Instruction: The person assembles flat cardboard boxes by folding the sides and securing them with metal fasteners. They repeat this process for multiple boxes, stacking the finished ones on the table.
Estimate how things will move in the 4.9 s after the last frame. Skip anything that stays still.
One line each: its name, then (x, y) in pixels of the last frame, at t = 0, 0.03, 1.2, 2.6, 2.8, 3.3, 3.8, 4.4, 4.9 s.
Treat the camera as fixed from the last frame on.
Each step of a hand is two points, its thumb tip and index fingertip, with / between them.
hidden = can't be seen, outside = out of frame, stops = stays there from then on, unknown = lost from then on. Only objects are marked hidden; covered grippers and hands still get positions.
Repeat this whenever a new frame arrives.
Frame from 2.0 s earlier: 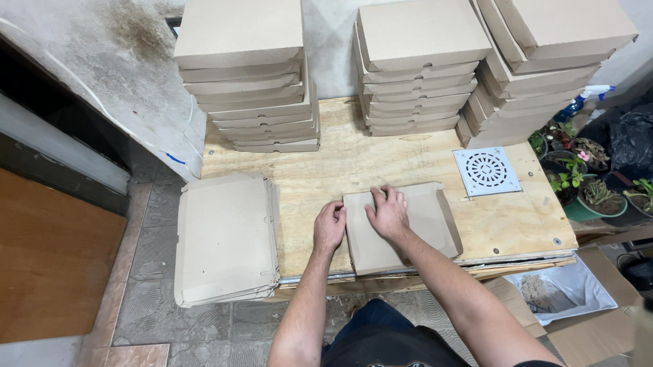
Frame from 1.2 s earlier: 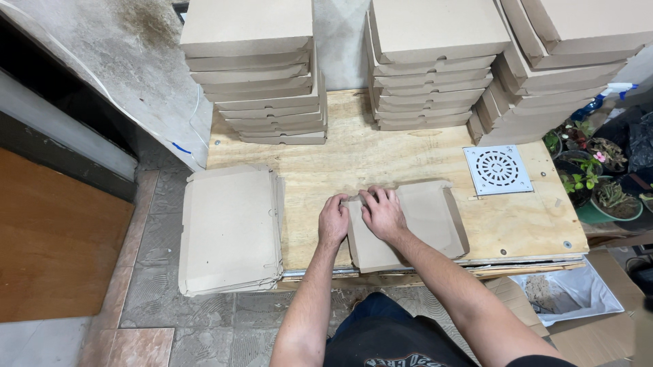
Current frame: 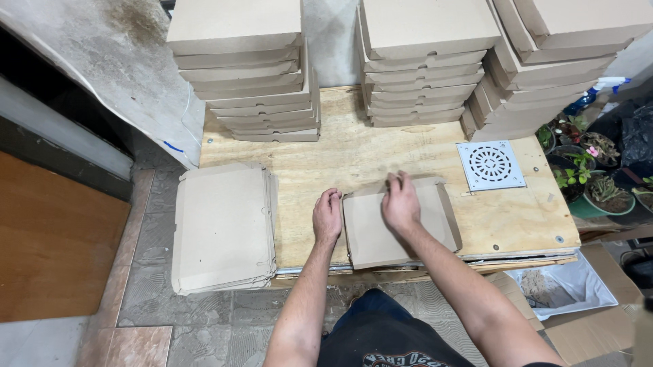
brown cardboard box lid: (400, 222) (401, 222) (387, 231) (385, 237) (386, 238) (402, 215) (373, 181) stops
left hand: (334, 194)/(337, 191) (334, 194)/(338, 191) (345, 203)/(344, 186) (353, 189)/(356, 184) (353, 189)/(356, 183) (343, 195)/(340, 195) (327, 210)/(321, 204) (267, 211)/(253, 204) (264, 238)/(247, 217)
right hand: (386, 194)/(389, 176) (391, 193)/(394, 175) (356, 207)/(358, 188) (355, 209)/(360, 199) (357, 209)/(361, 199) (361, 201)/(360, 201) (382, 222)/(378, 209) stops

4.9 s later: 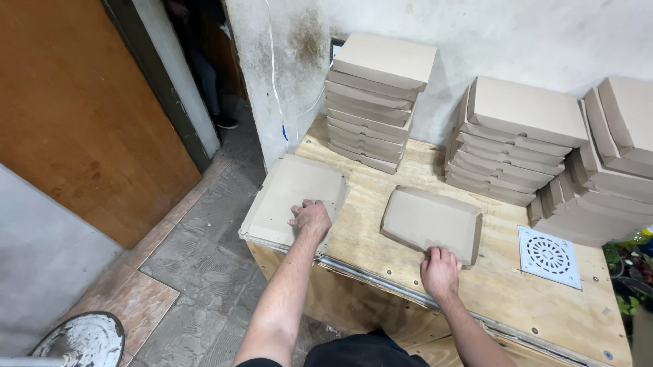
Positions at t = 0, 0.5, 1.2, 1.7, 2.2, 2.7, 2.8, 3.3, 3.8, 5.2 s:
brown cardboard box lid: (432, 224) (430, 223) (459, 243) (534, 281) (549, 285) stops
brown cardboard box base: (294, 202) (293, 200) (324, 177) (411, 221) (410, 234) (413, 230) (419, 226) (411, 268) (413, 270) (411, 274)
left hand: (323, 226)/(317, 205) (327, 222)/(325, 206) (349, 175)/(351, 181) (397, 185)/(409, 187) (403, 211)/(409, 207) (412, 229)/(408, 215) (411, 222)/(408, 209) (417, 233)/(411, 217) (424, 223)/(430, 209) (428, 223)/(435, 222)
right hand: (427, 259)/(428, 251) (424, 259)/(426, 251) (436, 263)/(439, 254) (486, 275)/(489, 269) (458, 260)/(469, 252) (459, 242)/(463, 238) (466, 239)/(467, 234) (449, 241)/(450, 227) (446, 239)/(445, 223) (442, 242)/(443, 224)

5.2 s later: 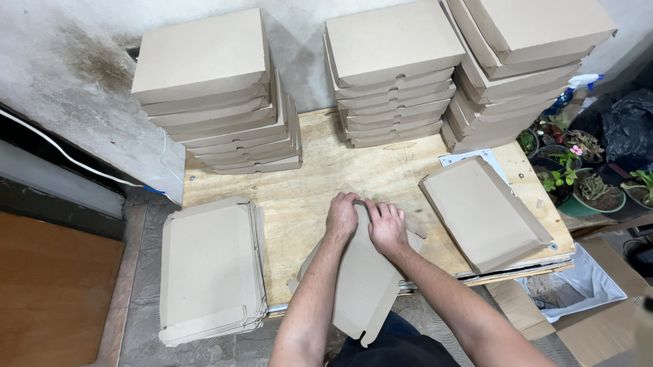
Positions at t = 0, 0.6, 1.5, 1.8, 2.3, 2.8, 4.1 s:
brown cardboard box base: (360, 269) (361, 270) (376, 248) (377, 244) (376, 243) stops
left hand: (352, 205)/(359, 199) (331, 225)/(327, 228) (301, 234)/(301, 231) (311, 236)/(308, 230) (308, 241)/(306, 227) (309, 241)/(311, 229) (305, 232)/(309, 232)
right hand: (373, 221)/(366, 202) (375, 218)/(369, 202) (320, 239)/(319, 241) (323, 250)/(317, 234) (324, 243)/(319, 221) (324, 241)/(318, 222) (330, 237)/(333, 237)

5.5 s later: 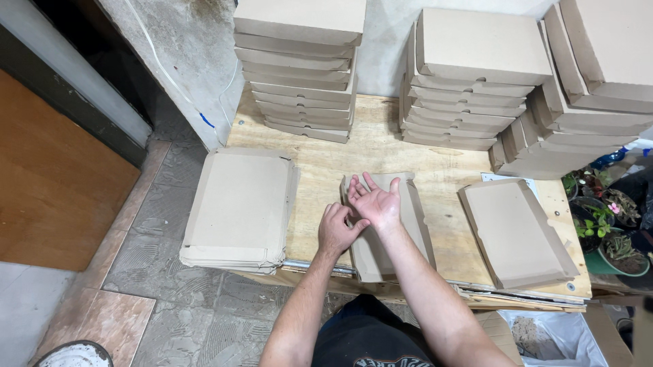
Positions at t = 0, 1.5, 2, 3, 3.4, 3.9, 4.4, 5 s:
brown cardboard box base: (388, 226) (390, 228) (390, 232) (391, 236) (392, 234) (403, 236) (404, 241) (401, 242)
left hand: (370, 220)/(352, 219) (346, 202)/(341, 199) (342, 200)/(343, 188) (343, 199)/(342, 184) (347, 199)/(347, 186) (345, 193)/(347, 197) (354, 205)/(357, 193) (357, 208)/(361, 197)
right hand: (401, 179)/(365, 173) (365, 182)/(367, 179) (358, 200)/(357, 180) (357, 200)/(359, 195) (361, 200)/(360, 189) (359, 210)/(359, 211) (371, 211)/(376, 194) (367, 212)/(370, 205)

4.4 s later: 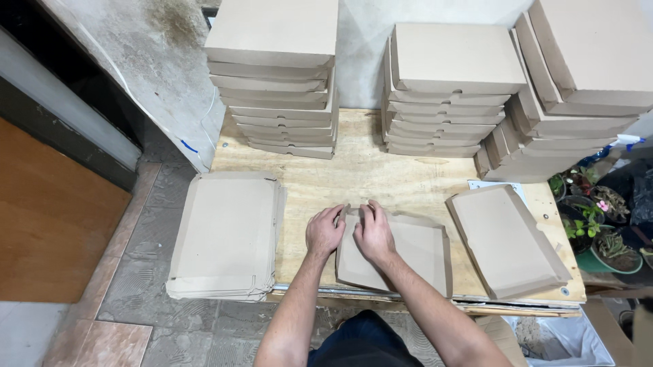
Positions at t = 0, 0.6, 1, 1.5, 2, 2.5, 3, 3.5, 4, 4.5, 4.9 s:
brown cardboard box lid: (507, 241) (507, 241) (507, 241) (507, 241) (506, 238) (506, 237) (412, 229) (400, 231) (406, 227) (501, 222) (438, 248)
brown cardboard box base: (394, 252) (393, 250) (394, 250) (396, 244) (388, 216) (377, 212) (360, 193) (359, 195) (352, 194) (382, 232) (385, 248)
left hand: (341, 218)/(344, 206) (345, 220)/(348, 209) (349, 222)/(347, 210) (343, 210)/(343, 204) (330, 204)/(325, 196) (312, 201)/(314, 195) (298, 202)/(300, 198) (297, 206)/(299, 202) (297, 204)/(299, 204) (326, 199)/(325, 199) (358, 215)/(348, 195)
right hand: (359, 223)/(362, 205) (356, 223)/(358, 216) (358, 219)/(361, 212) (450, 215)/(454, 211) (458, 241)/(460, 235) (455, 243)/(455, 237) (400, 264)/(397, 261) (449, 245)/(453, 234) (459, 238)/(460, 234) (558, 214)/(564, 211) (395, 236)/(393, 234)

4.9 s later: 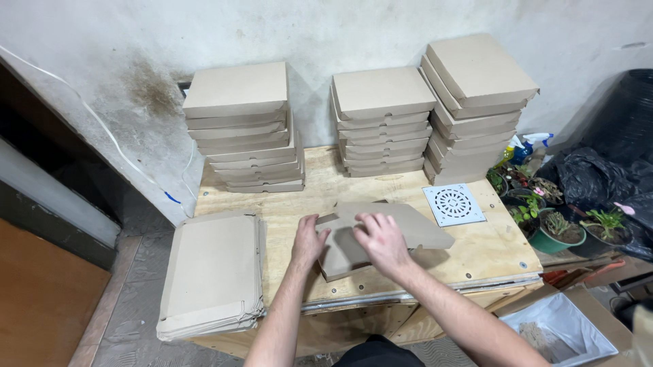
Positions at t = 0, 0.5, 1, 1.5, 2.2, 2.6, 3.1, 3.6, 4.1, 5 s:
brown cardboard box lid: (386, 228) (366, 222) (369, 212) (367, 230) (354, 237) (351, 233) (349, 233) (352, 231) stops
brown cardboard box base: (352, 249) (348, 242) (361, 239) (348, 235) stops
left hand: (328, 230)/(317, 215) (312, 247)/(319, 234) (327, 227)/(314, 218) (338, 250)/(324, 238) (324, 262)/(310, 251) (327, 265)/(312, 252) (325, 265)/(309, 251) (324, 268)/(316, 253) (329, 272)/(315, 266) (322, 265)/(317, 260)
right hand: (357, 234)/(355, 233) (371, 233)/(371, 216) (406, 222)/(406, 208) (374, 245)/(368, 233) (390, 255)/(395, 226) (388, 260)/(391, 229) (388, 251)/(386, 223) (390, 247)/(391, 218) (392, 239)/(402, 219) (401, 238)/(402, 222)

